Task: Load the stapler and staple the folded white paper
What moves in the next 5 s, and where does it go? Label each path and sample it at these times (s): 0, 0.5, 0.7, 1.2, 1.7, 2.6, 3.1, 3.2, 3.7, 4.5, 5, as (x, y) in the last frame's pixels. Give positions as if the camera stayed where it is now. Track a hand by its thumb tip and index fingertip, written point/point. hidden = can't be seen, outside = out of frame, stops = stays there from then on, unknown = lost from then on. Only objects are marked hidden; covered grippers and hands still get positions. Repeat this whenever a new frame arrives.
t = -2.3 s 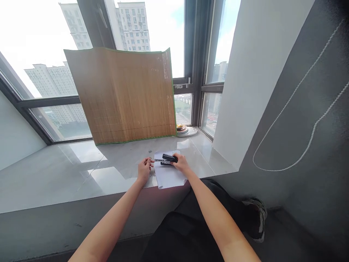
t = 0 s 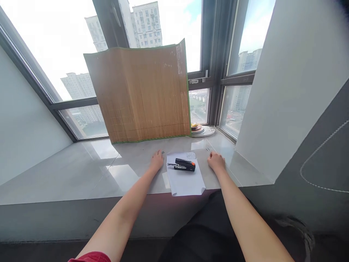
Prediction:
strip of staples: (162, 152) (163, 163) (164, 163) (165, 164) (166, 164) hidden hidden hidden hidden hidden hidden
left hand: (162, 156)/(164, 153) (161, 164)/(163, 166) (161, 165)/(163, 163) (159, 163)/(163, 160) (164, 168)/(169, 166) (160, 164)/(164, 165) (163, 162)/(166, 161) (165, 163)/(168, 162) (170, 165)/(173, 166) (172, 164)/(174, 165) (173, 164)/(174, 165)
right hand: (211, 158)/(209, 158) (207, 160)/(204, 161) (202, 160)/(199, 161) (197, 157)/(196, 159) (187, 160)/(187, 163) (186, 165)/(186, 163) stops

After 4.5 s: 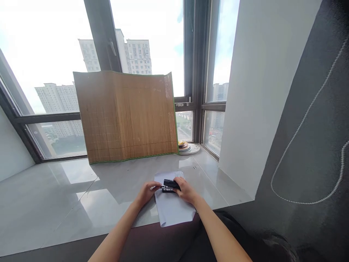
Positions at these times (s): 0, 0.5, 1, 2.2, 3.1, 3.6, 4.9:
black stapler: (171, 186) (171, 185) (171, 186) (172, 185) (195, 170) (196, 173) (196, 176)
folded white paper: (174, 200) (174, 200) (174, 200) (174, 200) (175, 195) (182, 197) (182, 208)
left hand: (161, 186)/(162, 187) (161, 187)/(162, 187) (161, 188)/(162, 188) (158, 189)/(159, 187) (162, 173)/(163, 171) (168, 173)/(169, 174) (183, 193)/(185, 185)
right hand: (174, 190)/(173, 185) (175, 190)/(173, 186) (175, 190)/(173, 186) (176, 189)/(174, 184) (197, 174)/(195, 168) (195, 174)/(191, 169) (193, 176)/(189, 173)

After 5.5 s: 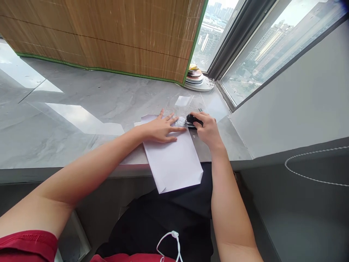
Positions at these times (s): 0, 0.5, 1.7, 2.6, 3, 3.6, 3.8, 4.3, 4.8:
black stapler: (194, 121) (190, 120) (185, 122) (183, 122) (183, 121) (198, 116) (198, 118) (165, 119) (160, 123)
left hand: (177, 141)/(186, 130) (174, 141)/(184, 131) (174, 144)/(186, 135) (174, 144)/(185, 136) (173, 144)/(186, 135) (174, 141)/(184, 128) (174, 140)/(181, 129) (131, 79)/(126, 99) (130, 76)/(126, 97)
right hand: (195, 122)/(187, 116) (193, 122)/(183, 117) (185, 121)/(177, 116) (182, 122)/(175, 119) (176, 124)/(172, 120) (199, 120)/(198, 109) (200, 124)/(201, 116) (168, 126)/(170, 122) (170, 118)/(174, 123)

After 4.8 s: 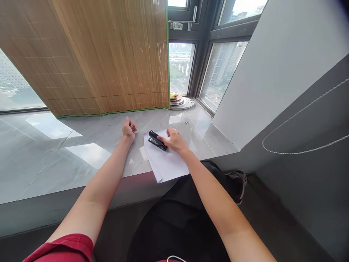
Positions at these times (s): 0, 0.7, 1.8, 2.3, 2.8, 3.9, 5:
black stapler: (158, 140) (184, 136) (184, 136) (184, 136) (138, 140) (123, 141) (157, 135)
folded white paper: (166, 156) (167, 155) (195, 149) (190, 149) (142, 154) (131, 153) (165, 150)
left hand: (130, 114)/(129, 127) (133, 115)/(132, 127) (136, 118)/(133, 127) (133, 118)/(130, 128) (93, 126)/(91, 135) (82, 129)/(84, 137) unknown
right hand: (163, 134)/(167, 137) (167, 132)/(163, 130) (209, 130)/(208, 134) (182, 128)/(180, 123) (138, 130)/(139, 125) (163, 121)/(164, 127) (164, 136)/(162, 130)

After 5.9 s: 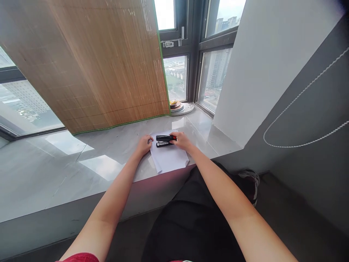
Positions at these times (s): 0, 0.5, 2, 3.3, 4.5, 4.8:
strip of staples: hidden hidden hidden (149, 139) (136, 144) (138, 144)
left hand: (151, 142)/(154, 142) (153, 143)/(156, 141) (159, 149)/(158, 142) (134, 132)/(142, 130) (126, 131)/(137, 129) (129, 130)/(142, 129)
right hand: (170, 141)/(168, 137) (172, 140)/(170, 136) (173, 141)/(178, 140) (168, 139)/(165, 137) (166, 144)/(167, 137) (145, 145)/(141, 143)

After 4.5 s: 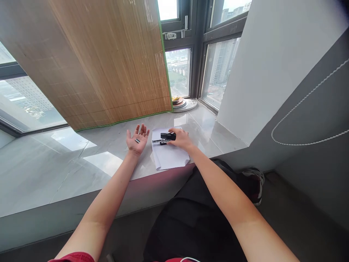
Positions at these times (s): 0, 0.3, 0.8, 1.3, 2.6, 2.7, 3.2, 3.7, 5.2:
strip of staples: (137, 140) (139, 141) hidden hidden (193, 123) (192, 123) (193, 120) stops
left hand: (128, 128)/(139, 126) (130, 127)/(143, 126) (134, 126)/(143, 126) (139, 132)/(141, 134) (144, 137)/(146, 133) (144, 137)/(147, 134) (144, 136)/(146, 135) (144, 129)/(142, 131) (153, 134)/(153, 132)
right hand: (168, 140)/(169, 134) (146, 142)/(143, 140) (143, 141)/(141, 143) (188, 121)/(185, 119) (194, 128)/(192, 123) (194, 128)/(192, 121) (175, 125)/(173, 125) (169, 139)/(165, 135) (169, 139)/(166, 136)

